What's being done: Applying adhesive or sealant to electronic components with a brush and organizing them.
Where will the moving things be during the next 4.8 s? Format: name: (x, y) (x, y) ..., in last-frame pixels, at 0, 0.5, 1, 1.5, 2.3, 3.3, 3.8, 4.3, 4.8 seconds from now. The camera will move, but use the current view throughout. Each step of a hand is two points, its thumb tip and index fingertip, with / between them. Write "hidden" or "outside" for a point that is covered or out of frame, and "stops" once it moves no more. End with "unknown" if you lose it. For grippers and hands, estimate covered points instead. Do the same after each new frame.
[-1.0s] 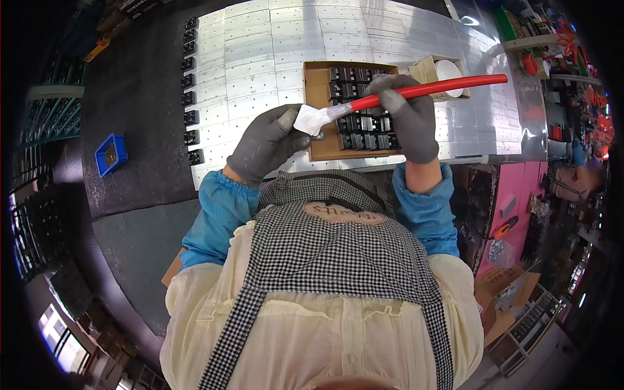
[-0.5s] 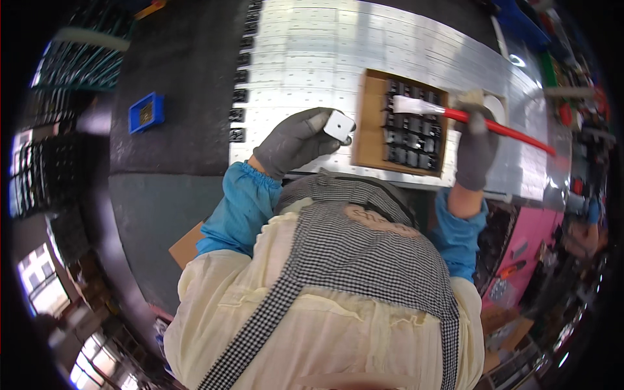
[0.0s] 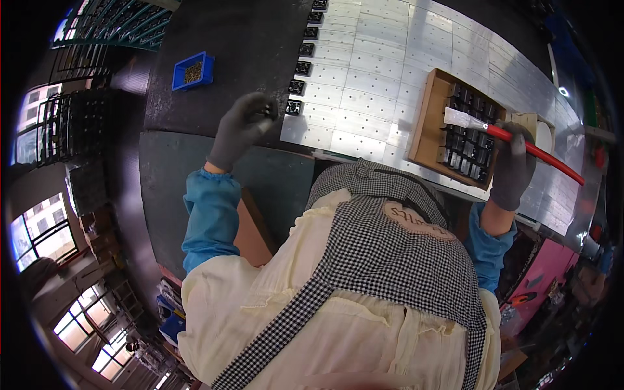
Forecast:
red-handled brush: (514, 139) (501, 139) (496, 135) (495, 125) (472, 69) (480, 84) (476, 82) (543, 121) (570, 211)
square black component with metal back: (265, 111) (289, 128) (291, 129) (289, 129) (291, 129) (296, 108) (296, 111) (289, 125) (289, 125)
left hand: (266, 121)/(264, 97) (286, 135)/(295, 111) (286, 134)/(296, 112) (279, 139)/(270, 108) (306, 138)/(271, 120) (305, 115)/(276, 96) (306, 116)/(278, 99) (310, 93)/(276, 68) (448, 112)/(453, 83)
right hand: (518, 133)/(509, 121) (505, 133)/(496, 119) (499, 128)/(490, 116) (500, 120)/(489, 108) (478, 64)/(467, 56) (485, 80)/(473, 74) (480, 78)/(471, 69) (553, 120)/(543, 104) (577, 214)/(575, 199)

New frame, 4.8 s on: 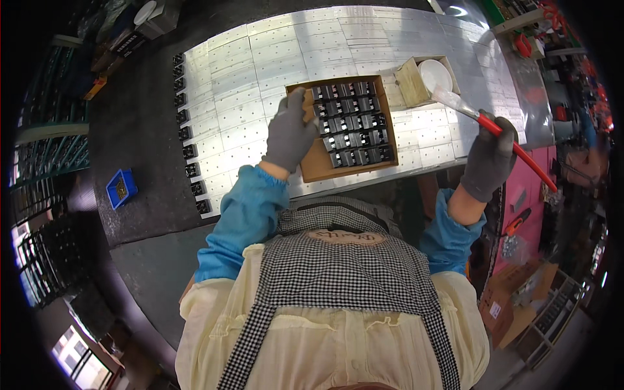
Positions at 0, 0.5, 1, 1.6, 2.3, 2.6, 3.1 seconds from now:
red-handled brush: (497, 133) (519, 118) (510, 106) (509, 110) (506, 102) stops
square black component with metal back: (319, 93) (319, 93) (319, 93) (320, 91) (320, 92) (318, 92) (300, 79)
left hand: (314, 120)/(304, 91) (312, 98)/(314, 75) (313, 98)/(305, 79) (318, 95)/(303, 87) (309, 99)/(314, 87) (308, 99)/(310, 90) (294, 89)/(295, 74)
right hand: (507, 130)/(497, 115) (526, 116)/(516, 105) (515, 103)/(504, 93) (518, 108)/(505, 97) (510, 98)/(497, 89) (510, 98)/(496, 89) (513, 101)/(498, 92)

